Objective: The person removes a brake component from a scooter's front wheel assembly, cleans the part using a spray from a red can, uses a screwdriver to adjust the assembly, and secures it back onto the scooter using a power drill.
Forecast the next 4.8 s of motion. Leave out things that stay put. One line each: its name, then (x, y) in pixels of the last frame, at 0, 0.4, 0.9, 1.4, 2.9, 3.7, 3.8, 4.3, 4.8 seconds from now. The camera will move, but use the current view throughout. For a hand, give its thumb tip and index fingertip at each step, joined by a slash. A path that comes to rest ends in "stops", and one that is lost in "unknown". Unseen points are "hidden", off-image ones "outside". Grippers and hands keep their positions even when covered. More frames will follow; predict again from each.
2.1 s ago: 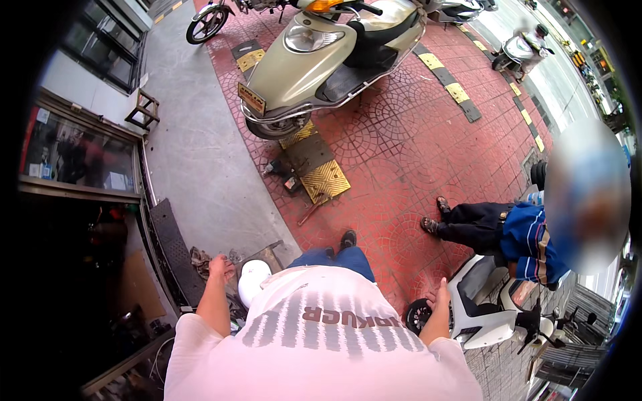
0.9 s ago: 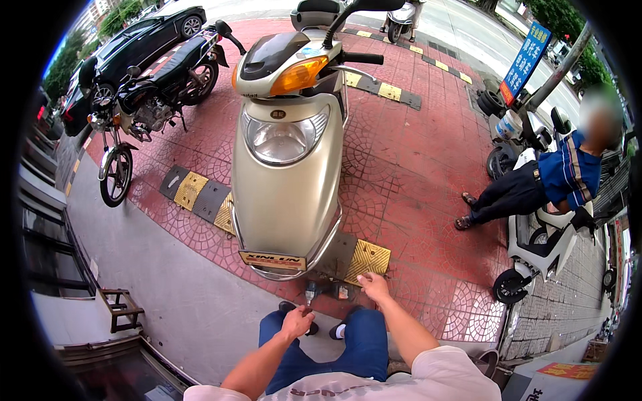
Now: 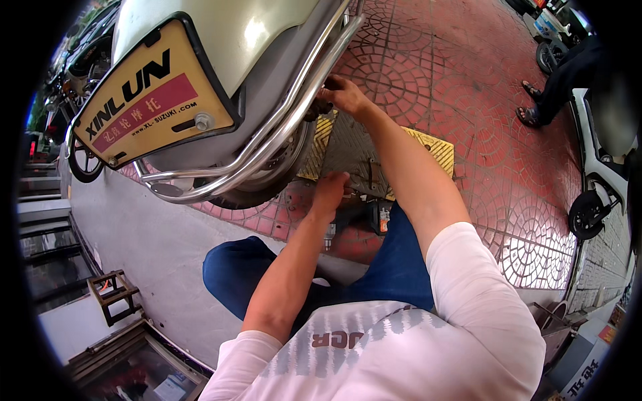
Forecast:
metal brake caliper: (320, 104) (319, 105) (313, 117) (285, 119) (275, 111) hidden hidden hidden (311, 130)
dark metal caliper bracket with pins: (371, 172) (371, 172) (371, 172) (371, 172) (379, 169) (377, 173) (373, 171) (366, 141) (365, 113)
left hand: (347, 175)/(349, 178) (328, 165)/(333, 170) (284, 106)/(305, 103) (263, 103)/(288, 108) (259, 93)/(286, 105) (265, 100)/(288, 110) (258, 106)/(282, 113) (267, 105)/(289, 109) (286, 103)/(307, 113)
right hand: (313, 91)/(320, 82) (311, 93)/(318, 85) (310, 80)/(309, 96) (343, 98)/(350, 111) (380, 167)/(391, 170) (376, 176)/(387, 175) (372, 176)/(383, 174) (356, 144)/(360, 144) (366, 111)/(372, 112)

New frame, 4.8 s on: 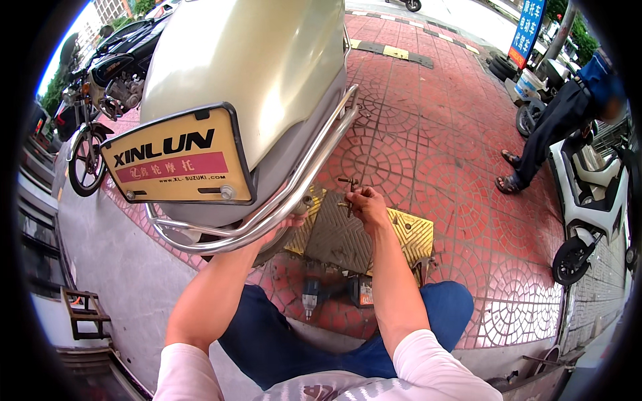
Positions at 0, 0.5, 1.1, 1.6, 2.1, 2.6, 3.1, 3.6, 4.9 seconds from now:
dark metal caliper bracket with pins: (350, 195) (384, 177) (348, 174) (331, 184) (330, 184) (330, 185) (327, 190) (326, 192) (326, 195)
left hand: (283, 181)/(300, 191) (287, 175)/(304, 177) (294, 174)/(305, 182) (301, 181)/(305, 187) (300, 181)/(304, 185) (303, 182)/(306, 186) (301, 180)/(305, 181) (301, 179)/(305, 181) (312, 167)/(314, 175)
right hand: (352, 193)/(357, 194) (386, 173)/(386, 174) (356, 162)/(356, 166) (329, 169)/(331, 171) (328, 168)/(327, 170) (327, 168)/(327, 172) (327, 171)/(327, 174) (327, 173)/(325, 176) (322, 174)/(331, 177)

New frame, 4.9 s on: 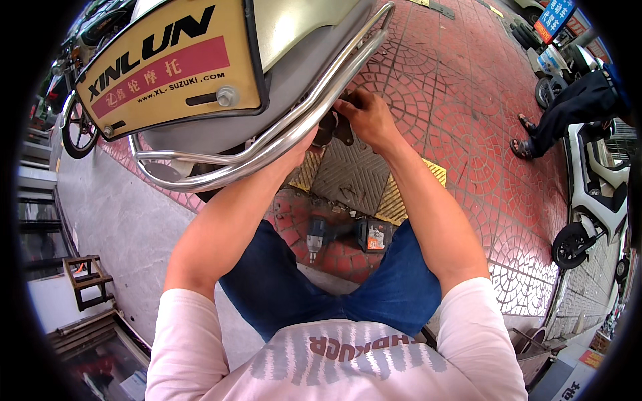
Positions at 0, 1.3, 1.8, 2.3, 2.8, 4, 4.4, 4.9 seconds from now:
metal brake caliper: (325, 128) (318, 120) stops
dark metal caliper bracket with pins: (343, 124) (337, 128) (333, 129) stops
left hand: (329, 92)/(328, 103) (299, 96)/(320, 100) (291, 96)/(320, 101) (292, 95)/(318, 101) (295, 94)/(317, 99) (303, 93)/(320, 97) (303, 93)/(319, 97) (296, 92)/(318, 97)
right hand: (338, 102)/(347, 107) (322, 140)/(348, 134) (321, 141)/(345, 129) (320, 143)/(349, 138) (319, 140)/(346, 137) (324, 139)/(347, 138) (326, 138)/(347, 140) (320, 139)/(346, 135)

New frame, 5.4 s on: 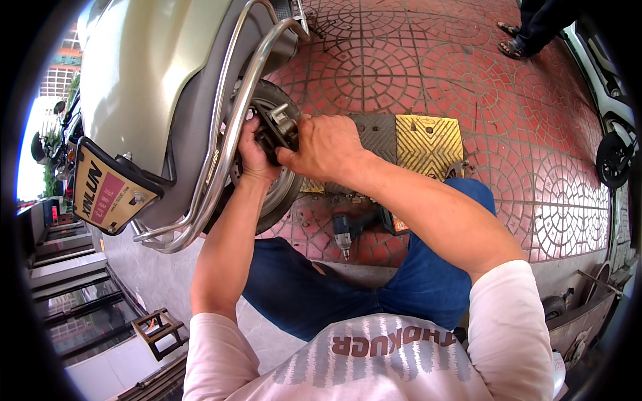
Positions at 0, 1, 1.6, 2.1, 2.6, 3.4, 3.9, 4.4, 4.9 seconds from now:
metal brake caliper: (278, 129) (277, 127) (271, 129) (270, 128) (271, 130) (272, 133) (283, 136) (295, 134) (296, 135)
dark metal caliper bracket with pins: (292, 137) (291, 134) (285, 140) (286, 139) (286, 140) (289, 138) (300, 116) (296, 111) (298, 109)
left hand: (253, 116)/(276, 110) (250, 116)/(279, 109) (243, 120)/(270, 110) (244, 119)/(271, 109) (245, 118)/(274, 110) (247, 116)/(272, 112) (273, 121)/(284, 123) (290, 118)/(285, 119) (286, 123)/(268, 105)
right hand: (288, 149)/(312, 136) (284, 153)/(311, 135) (279, 157)/(304, 135) (279, 155)/(307, 138) (281, 155)/(304, 142) (282, 153)/(304, 146) (301, 86)/(308, 114) (292, 79)/(304, 103) (293, 82)/(304, 101)

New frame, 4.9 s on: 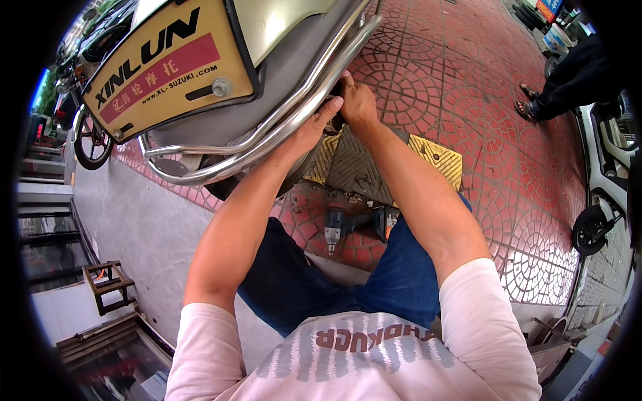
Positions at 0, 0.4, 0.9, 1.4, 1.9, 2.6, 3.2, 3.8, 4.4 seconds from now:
dark metal caliper bracket with pins: (337, 96) (338, 96) (344, 111) (345, 111) (344, 111) (343, 113) (344, 112) (344, 106) hidden
left hand: (347, 100)/(318, 80) (348, 100)/(319, 82) (331, 101)/(326, 87) (333, 100)/(325, 82) (334, 99)/(327, 98) (329, 105)/(322, 92) (333, 105)/(325, 92) (338, 105)/(334, 92) (342, 104)/(336, 91)
right hand: (346, 70)/(344, 92) (345, 68)/(345, 91) (334, 76)/(342, 94) (335, 77)/(345, 94) (335, 78)/(342, 97) (336, 76)/(338, 95) (339, 74)/(340, 90) (347, 69)/(343, 86) (346, 68)/(345, 84)

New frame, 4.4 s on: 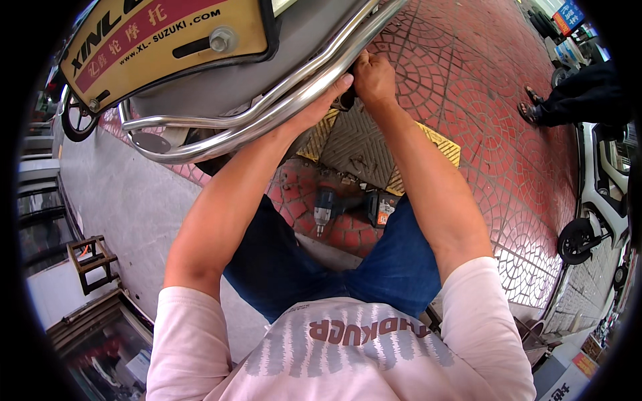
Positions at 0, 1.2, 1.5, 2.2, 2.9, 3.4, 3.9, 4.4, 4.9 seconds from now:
metal brake caliper: (344, 98) (342, 99) (344, 97) (322, 80) (321, 89) (320, 85) (321, 84) (321, 86) (316, 93)
dark metal caliper bracket with pins: hidden hidden hidden (331, 94) (339, 84) (334, 81) (335, 79) (339, 79) (336, 85)
left hand: (349, 81)/(344, 66) (349, 81)/(343, 56) (347, 81)/(338, 64) (323, 75)/(327, 68) (318, 55)/(334, 65) (313, 50)/(331, 56) (315, 46)/(332, 57) (318, 47)/(333, 60) (320, 54)/(336, 65)
right hand: (357, 43)/(352, 60) (355, 42)/(352, 61) (360, 42)/(353, 60) (349, 44)/(346, 63) (331, 93)/(339, 77) (324, 90)/(346, 74) (328, 89)/(347, 72) (330, 86)/(338, 74) (382, 72)/(399, 81)

